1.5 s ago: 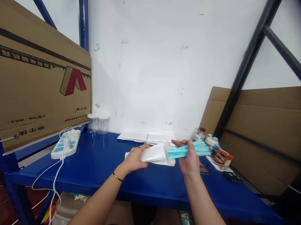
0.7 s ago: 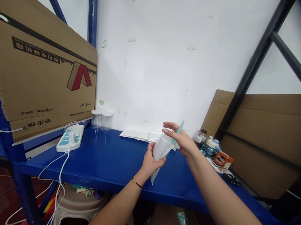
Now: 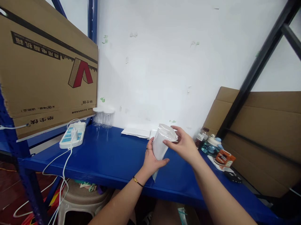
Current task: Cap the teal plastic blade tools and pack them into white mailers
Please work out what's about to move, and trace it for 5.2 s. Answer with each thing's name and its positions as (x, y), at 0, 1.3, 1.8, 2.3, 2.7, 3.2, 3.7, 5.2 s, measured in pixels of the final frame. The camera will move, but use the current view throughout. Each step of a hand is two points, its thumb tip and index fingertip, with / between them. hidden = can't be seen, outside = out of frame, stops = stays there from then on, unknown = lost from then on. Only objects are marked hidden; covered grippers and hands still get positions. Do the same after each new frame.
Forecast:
white bubble mailer: (161, 146) (168, 147) (164, 132) (167, 131) stops
white bubble mailer: (136, 132) (136, 132) (136, 132) (139, 131) (152, 134) (156, 138) (161, 129) (139, 135)
left hand: (168, 160)/(153, 138) (153, 150)/(153, 146) (155, 128)/(153, 126) (141, 129)/(142, 129) (152, 129)/(151, 131) (149, 142)/(155, 131) (162, 124)/(164, 125) (130, 138)/(134, 127)
right hand: (166, 139)/(169, 127) (183, 141)/(184, 148) (177, 130)/(177, 134) (181, 127)/(180, 131) (164, 133)/(166, 128) (168, 138)/(165, 137) (167, 141)/(162, 141) (168, 143)/(167, 147)

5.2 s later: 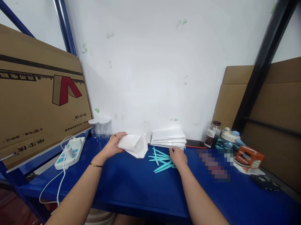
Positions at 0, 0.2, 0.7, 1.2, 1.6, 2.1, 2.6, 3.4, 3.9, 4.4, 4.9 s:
white bubble mailer: (132, 144) (127, 151) (120, 150) (116, 151) (113, 151) (110, 158) stops
bunch of teal blade tools: (162, 161) (162, 161) (162, 160) (163, 160) (163, 160) (158, 162) (160, 167) stops
left hand: (124, 149)/(127, 136) (118, 159)/(122, 143) (125, 154)/(129, 149) unknown
right hand: (170, 147)/(170, 152) (171, 147)/(170, 150) (156, 160)/(156, 159) (165, 146)/(165, 145) (169, 147)/(169, 147) (164, 158)/(162, 159) (165, 165)/(163, 166) (173, 155)/(172, 154) (169, 161)/(167, 162) (175, 158)/(175, 157) (175, 156)/(175, 156)

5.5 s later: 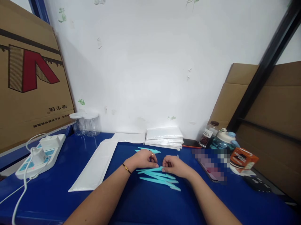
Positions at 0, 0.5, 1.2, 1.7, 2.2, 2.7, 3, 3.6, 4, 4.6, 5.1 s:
left hand: (157, 166)/(156, 163) (148, 153)/(148, 150) (146, 152)/(147, 151) (155, 161)/(155, 162) (155, 159)/(153, 156) (155, 161)/(156, 163) (145, 150)/(146, 150) (160, 176)/(159, 174) (147, 153)/(146, 153) (159, 171)/(159, 171) (147, 153)/(147, 152)
right hand: (162, 171)/(164, 170) (170, 160)/(172, 159) (173, 160)/(175, 159) (167, 165)/(169, 164) (173, 180)/(171, 174) (169, 167)/(168, 168) (177, 161)/(177, 161) (168, 177)/(168, 176) (175, 158)/(175, 160) (172, 176)/(170, 176) (179, 160)/(178, 162)

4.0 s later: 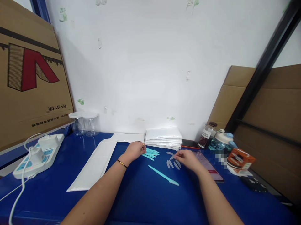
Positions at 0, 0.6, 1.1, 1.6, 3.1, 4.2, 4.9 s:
bunch of teal blade tools: (149, 153) (149, 153) (149, 153) (154, 163) (152, 176) stops
left hand: (146, 153)/(145, 153) (158, 171)/(158, 171) (146, 153)/(146, 152) (159, 170)/(159, 157) (149, 156)/(148, 157) (150, 155)/(151, 156) (154, 153)/(154, 155)
right hand: (174, 158)/(174, 160) (171, 175)/(168, 175) (178, 160)/(176, 162) (177, 153)/(174, 152) (166, 158)/(163, 159) (168, 150)/(168, 148) (167, 150)/(169, 149)

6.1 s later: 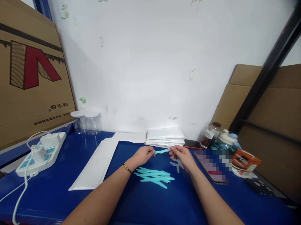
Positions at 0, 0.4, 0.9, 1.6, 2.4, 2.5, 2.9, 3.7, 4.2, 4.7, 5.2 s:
teal plastic blade tool: (159, 152) (157, 152) (149, 152) hidden hidden hidden hidden hidden hidden hidden hidden
teal plastic blade tool: hidden hidden hidden hidden (158, 164) (157, 163) (159, 156) (152, 152) hidden hidden hidden
left hand: (154, 151)/(154, 157) (154, 151)/(153, 155) (159, 173)/(156, 170) (159, 160)/(157, 162) (155, 164)/(154, 164) (154, 160)/(153, 162) (157, 154)/(155, 158) (152, 156)/(152, 151) (154, 161)/(154, 161) (154, 158)/(154, 159) (153, 156)/(154, 157)
right hand: (171, 148)/(170, 150) (168, 151)/(167, 152) (174, 165)/(174, 163) (166, 162)/(166, 162) (176, 165)/(172, 166) (176, 165)/(171, 164) (173, 151)/(175, 149) (175, 159)/(174, 159) (172, 156)/(172, 157) (170, 154)/(169, 156) (171, 152)/(169, 154)

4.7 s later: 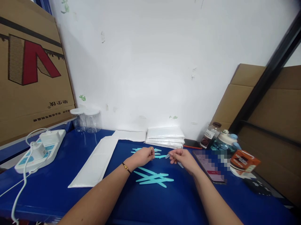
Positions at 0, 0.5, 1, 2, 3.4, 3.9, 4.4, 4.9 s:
teal plastic blade tool: (158, 157) (158, 155) (151, 153) hidden hidden hidden hidden hidden
right hand: (170, 153)/(169, 155) (170, 151)/(169, 153) (180, 153)/(180, 155) (169, 162)/(169, 162) (173, 156)/(173, 158) (171, 156)/(171, 158) (171, 156)/(171, 159) (172, 156)/(171, 155)

